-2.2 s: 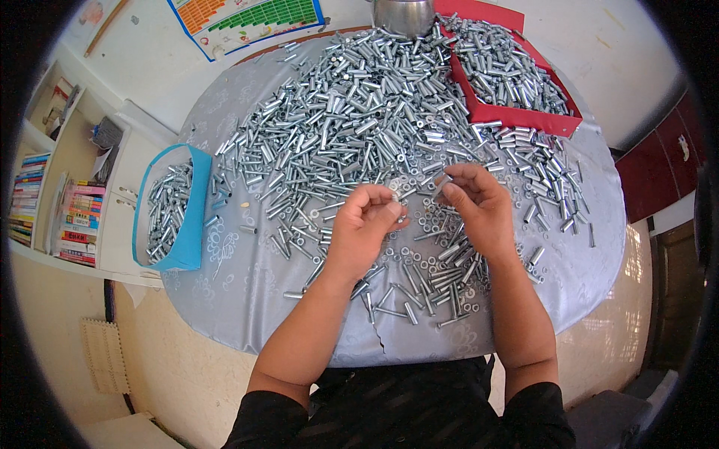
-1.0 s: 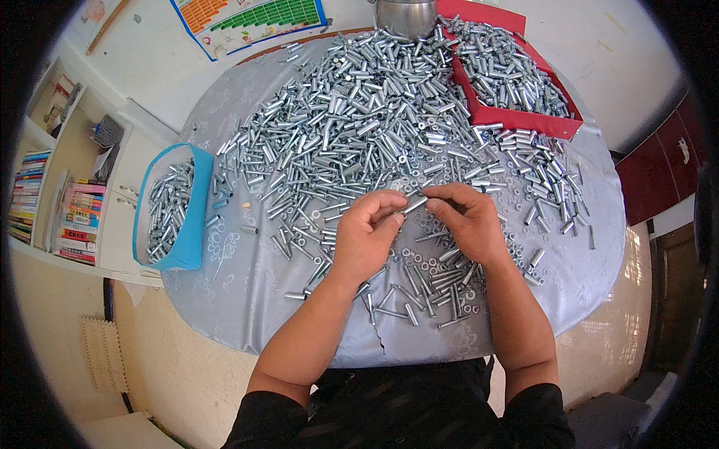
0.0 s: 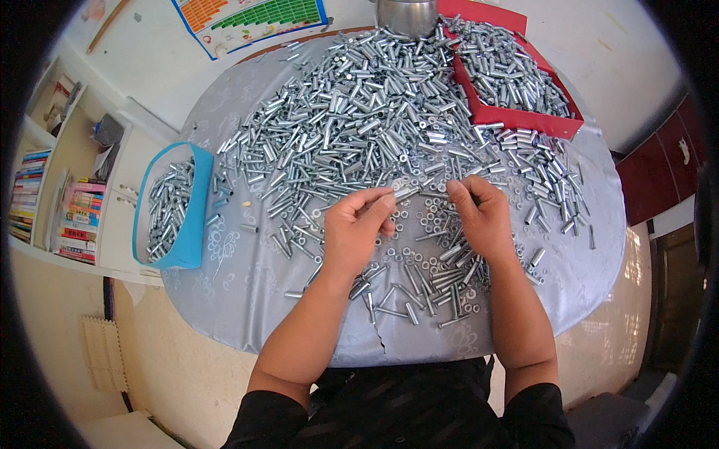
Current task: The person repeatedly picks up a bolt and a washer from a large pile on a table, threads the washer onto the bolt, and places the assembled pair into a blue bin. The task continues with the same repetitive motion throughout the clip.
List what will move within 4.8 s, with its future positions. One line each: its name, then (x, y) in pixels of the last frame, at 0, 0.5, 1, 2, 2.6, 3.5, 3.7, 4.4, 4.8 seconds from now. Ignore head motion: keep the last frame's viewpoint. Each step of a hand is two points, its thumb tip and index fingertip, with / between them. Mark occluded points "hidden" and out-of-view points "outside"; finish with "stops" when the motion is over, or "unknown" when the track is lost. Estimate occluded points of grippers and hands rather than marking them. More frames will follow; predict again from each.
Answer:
silver bolt: (402, 194) (389, 189) (391, 190) hidden (383, 186) (386, 188) (386, 188) (403, 197) (404, 197)
silver metal sleeve: (406, 193) (392, 189) (393, 190) hidden (386, 186) (388, 187) (389, 187) (405, 196) (406, 196)
left hand: (389, 201)/(392, 192) (376, 193)/(381, 187) (377, 194)/(382, 187) unknown
right hand: (448, 189)/(456, 201) (444, 193)/(453, 198) (446, 225)/(445, 218) (427, 213)/(415, 200) (438, 216)/(420, 206) (420, 213)/(423, 204) (422, 213)/(424, 205) (425, 193)/(427, 186) (427, 194)/(423, 188)

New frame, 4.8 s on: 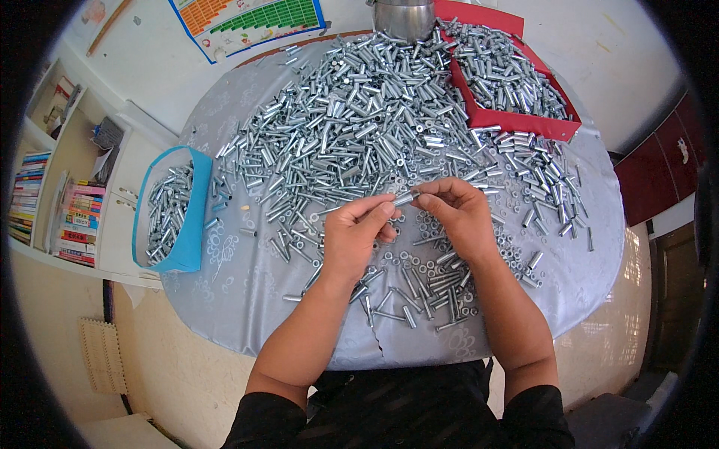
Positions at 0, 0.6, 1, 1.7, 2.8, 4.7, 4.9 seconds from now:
right hand: (424, 198)/(420, 192) (425, 200)/(423, 192) (424, 202)/(420, 192) (427, 218)/(423, 215) (423, 205)/(424, 197) (431, 203)/(433, 197) (425, 210)/(428, 202)

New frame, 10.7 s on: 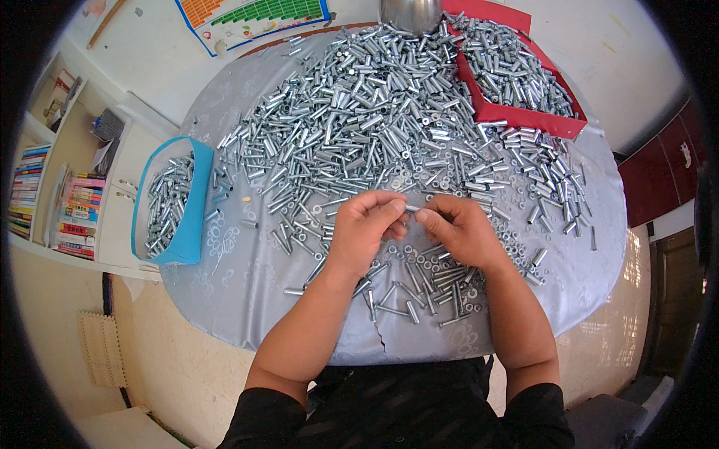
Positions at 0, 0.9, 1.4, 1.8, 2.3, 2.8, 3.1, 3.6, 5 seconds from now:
right hand: (419, 222)/(422, 220) (426, 210)/(429, 211) (424, 211)/(427, 210) (425, 213)/(430, 212) (427, 211)/(430, 215) (429, 207)/(428, 201) (429, 213)/(430, 213) (472, 167)/(466, 143) (433, 207)/(431, 194)

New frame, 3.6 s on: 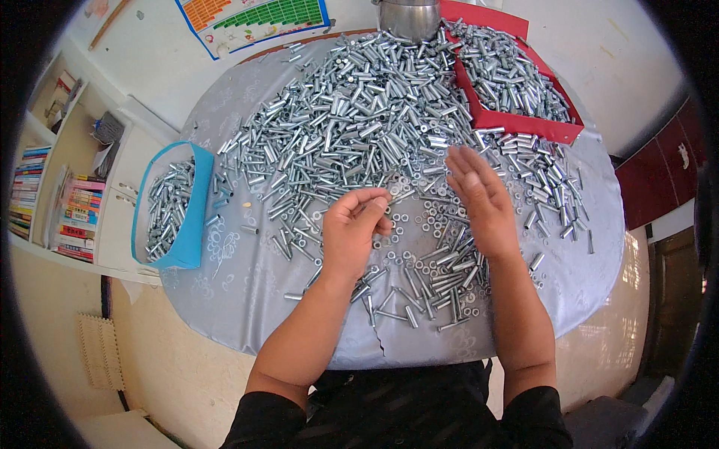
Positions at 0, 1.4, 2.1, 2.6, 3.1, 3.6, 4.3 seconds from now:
silver bolt: hidden hidden (437, 191) (420, 203) (402, 200) stops
left hand: (380, 202)/(386, 194) (376, 198)/(381, 193) (378, 200)/(383, 194) (398, 211)/(402, 199) (384, 204)/(388, 197) stops
right hand: (470, 174)/(464, 151) (431, 213)/(429, 201) (440, 196)/(440, 189) (444, 199)/(438, 194) (483, 171)/(481, 169) (474, 193)/(477, 183) (463, 186)/(462, 178)

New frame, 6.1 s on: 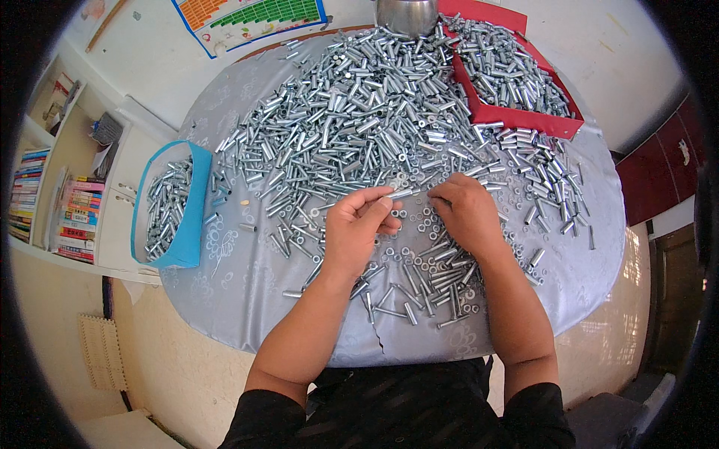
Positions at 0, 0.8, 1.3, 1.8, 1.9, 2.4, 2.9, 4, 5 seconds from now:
flat metal washer: hidden (428, 194) (421, 195) (420, 195) (419, 199) (411, 189) (413, 192) stops
right hand: (440, 202)/(438, 193) (434, 198)/(435, 194) (426, 203)/(427, 196) (427, 202)/(425, 190) (425, 205)/(423, 192) (426, 203)/(429, 195) (428, 195)/(430, 190) (426, 203)/(425, 197) (430, 204)/(434, 197)

